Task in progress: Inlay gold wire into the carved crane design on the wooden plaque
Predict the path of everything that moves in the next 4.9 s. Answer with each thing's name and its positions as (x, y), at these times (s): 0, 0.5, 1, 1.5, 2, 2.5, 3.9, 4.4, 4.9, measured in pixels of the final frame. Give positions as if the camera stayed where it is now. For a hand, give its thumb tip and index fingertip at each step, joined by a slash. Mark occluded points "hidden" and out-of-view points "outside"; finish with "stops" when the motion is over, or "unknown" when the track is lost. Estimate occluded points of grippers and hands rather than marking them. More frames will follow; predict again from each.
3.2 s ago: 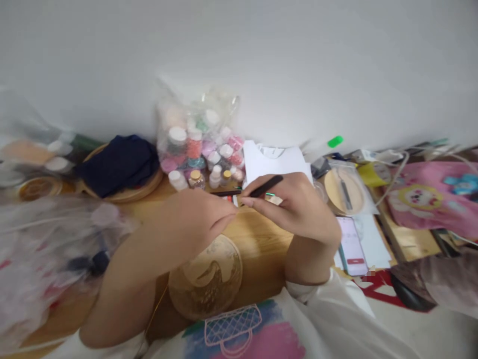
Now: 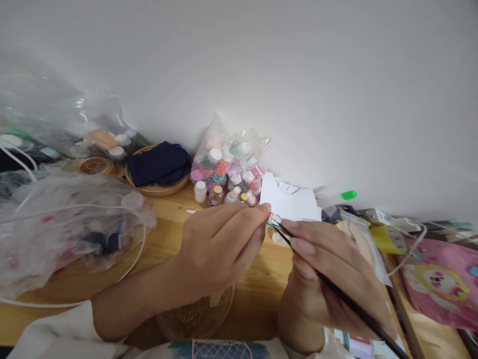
black tweezers: (336, 289) (335, 285) (334, 275) (298, 207) (273, 187) (274, 189) (294, 190) (306, 218) (308, 222)
thin gold wire: (272, 214) (270, 215) (270, 214) (257, 192) (254, 188) (258, 192) (232, 202) (211, 234) (216, 242)
left hand: (257, 218)/(276, 216) (261, 217)/(271, 214) (261, 217)/(268, 219) (250, 197)/(255, 201) (251, 192)/(253, 198) (250, 194)/(256, 201) (252, 183)/(247, 194) (266, 197)/(261, 204) (272, 200)/(240, 220)
right hand: (290, 264)/(305, 251) (289, 254)/(304, 242) (286, 242)/(294, 232) (283, 197)/(275, 195) (276, 182)/(266, 185) (277, 183)/(269, 190) (288, 185)/(282, 184) (274, 206)/(281, 196) (275, 208)/(277, 199)

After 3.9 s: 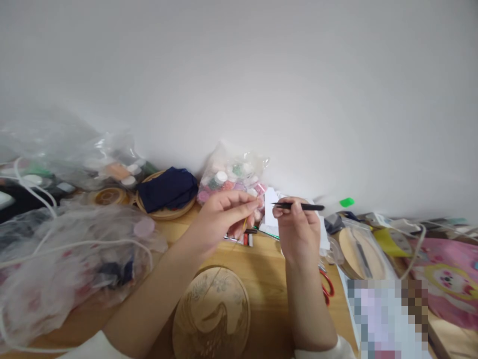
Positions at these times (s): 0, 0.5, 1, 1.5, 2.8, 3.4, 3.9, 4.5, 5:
black tweezers: (299, 206) (314, 231) (316, 234) (315, 233) (277, 295) (263, 323) (260, 315) (282, 347) (292, 357)
thin gold wire: (246, 221) (234, 253) (239, 260) (239, 262) outside (239, 333) (206, 335) (150, 338) outside
left hand: (263, 203)/(258, 213) (278, 215)/(272, 221) (283, 217)/(256, 238) (282, 217)/(260, 237) (253, 287)/(248, 297) (241, 348)/(231, 357) (229, 336)/(227, 350) (232, 343)/(239, 349) (242, 346)/(243, 344)
right hand: (293, 203)/(287, 201) (284, 222)/(290, 214) (285, 224)/(287, 216) (285, 222)/(286, 216) (258, 291)/(252, 293) (245, 332)/(242, 322) (245, 319)/(242, 322) (262, 352)/(259, 355) (271, 350)/(267, 351)

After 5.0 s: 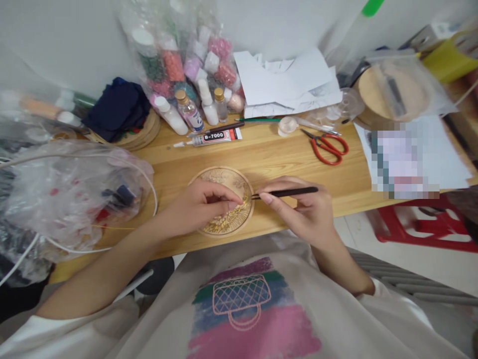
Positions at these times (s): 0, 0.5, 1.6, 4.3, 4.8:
black tweezers: (285, 193) (280, 197) (275, 202) (262, 210) (303, 184)
thin gold wire: (127, 227) (126, 228) (141, 199) (228, 230) (219, 213)
left hand: (238, 206)/(243, 207) (243, 205)/(246, 206) (240, 202)/(236, 215) unknown
right hand: (262, 196)/(258, 198) (260, 199)/(255, 201) (255, 210)/(256, 215) (258, 247)/(246, 228) (289, 214)/(281, 195)

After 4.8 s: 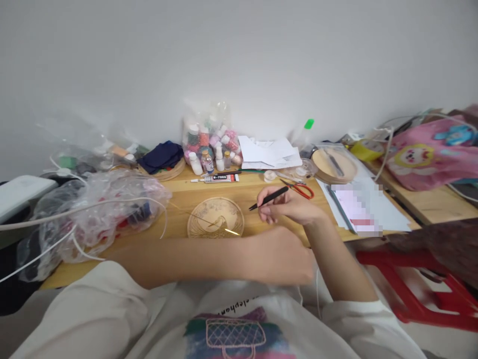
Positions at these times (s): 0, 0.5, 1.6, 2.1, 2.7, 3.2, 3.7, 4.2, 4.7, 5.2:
black tweezers: (269, 198) (240, 209) (249, 175) (249, 177) (250, 178) (257, 174) (251, 176) (254, 176) stops
thin gold wire: (217, 225) (205, 190) (244, 188) (243, 180) (243, 176) (251, 164) (247, 156) (250, 160) (253, 158) (254, 153)
left hand: (291, 265)/(285, 273) (277, 254)/(266, 260) (242, 220)/(248, 223) (250, 226)/(253, 232) (257, 227)/(258, 230) (243, 225)/(247, 229) (238, 229)/(243, 234) (244, 223)/(251, 221) (241, 229)/(250, 229) (233, 228)/(241, 227)
right hand: (261, 214)/(259, 207) (234, 227)/(230, 222) (237, 172)/(240, 176) (238, 174)/(241, 178) (238, 175)/(243, 177) (244, 171)/(247, 176) (241, 173)/(242, 178) (242, 169)/(245, 177) stops

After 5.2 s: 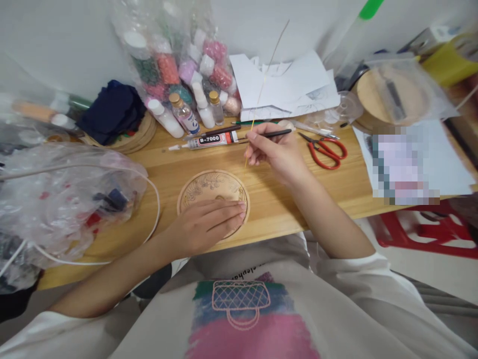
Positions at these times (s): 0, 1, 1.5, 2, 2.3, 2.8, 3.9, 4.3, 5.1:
black tweezers: (264, 136) (252, 128) (259, 118) (269, 105) (270, 125) (293, 140) (262, 184) (262, 187) (262, 189)
thin gold wire: (261, 90) (261, 75) (288, 40) (291, 8) (296, 5) hidden outside outside hidden
left hand: (234, 224)/(246, 220) (218, 188)/(236, 185) (217, 178)/(225, 168) (235, 192)/(231, 190) (233, 195)/(229, 195) (239, 219)/(234, 219) (242, 204)/(237, 216) (241, 207)/(235, 219) (241, 210)/(236, 224)
right hand: (242, 126)/(250, 139) (233, 131)/(245, 127) (240, 123)/(250, 117) (237, 112)/(251, 103) (233, 132)/(248, 123) (263, 144)/(266, 136) (237, 190)/(244, 193) (238, 194)/(241, 196) (237, 200)/(240, 203)

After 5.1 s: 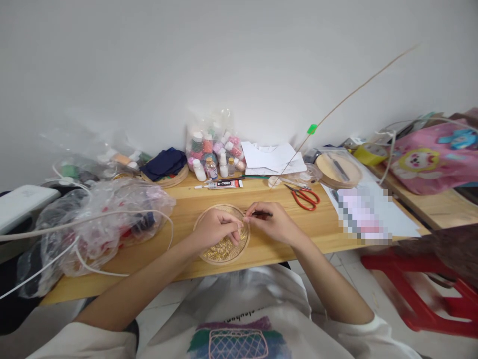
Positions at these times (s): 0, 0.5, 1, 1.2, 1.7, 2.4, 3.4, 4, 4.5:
black tweezers: (260, 212) (262, 210) (265, 211) (273, 200) (272, 199) (273, 197) (268, 169) (260, 168) (259, 170)
thin gold wire: (323, 122) (307, 121) (303, 121) (282, 168) (314, 140) (303, 154) (280, 134) (265, 149) (261, 160)
left hand: (246, 227)/(242, 236) (248, 228)/(241, 237) (256, 227)/(245, 237) (255, 227)/(242, 238) (248, 228)/(251, 227) (251, 232)/(247, 242) (239, 215)/(240, 217) (240, 209)/(235, 213) (240, 210)/(236, 212)
right hand: (243, 219)/(245, 223) (248, 217)/(250, 220) (247, 220)/(251, 221) (257, 209)/(259, 211) (257, 207)/(259, 209) (258, 205)/(261, 207) (253, 165)/(257, 170) (251, 164)/(251, 171) (251, 168)/(252, 173)

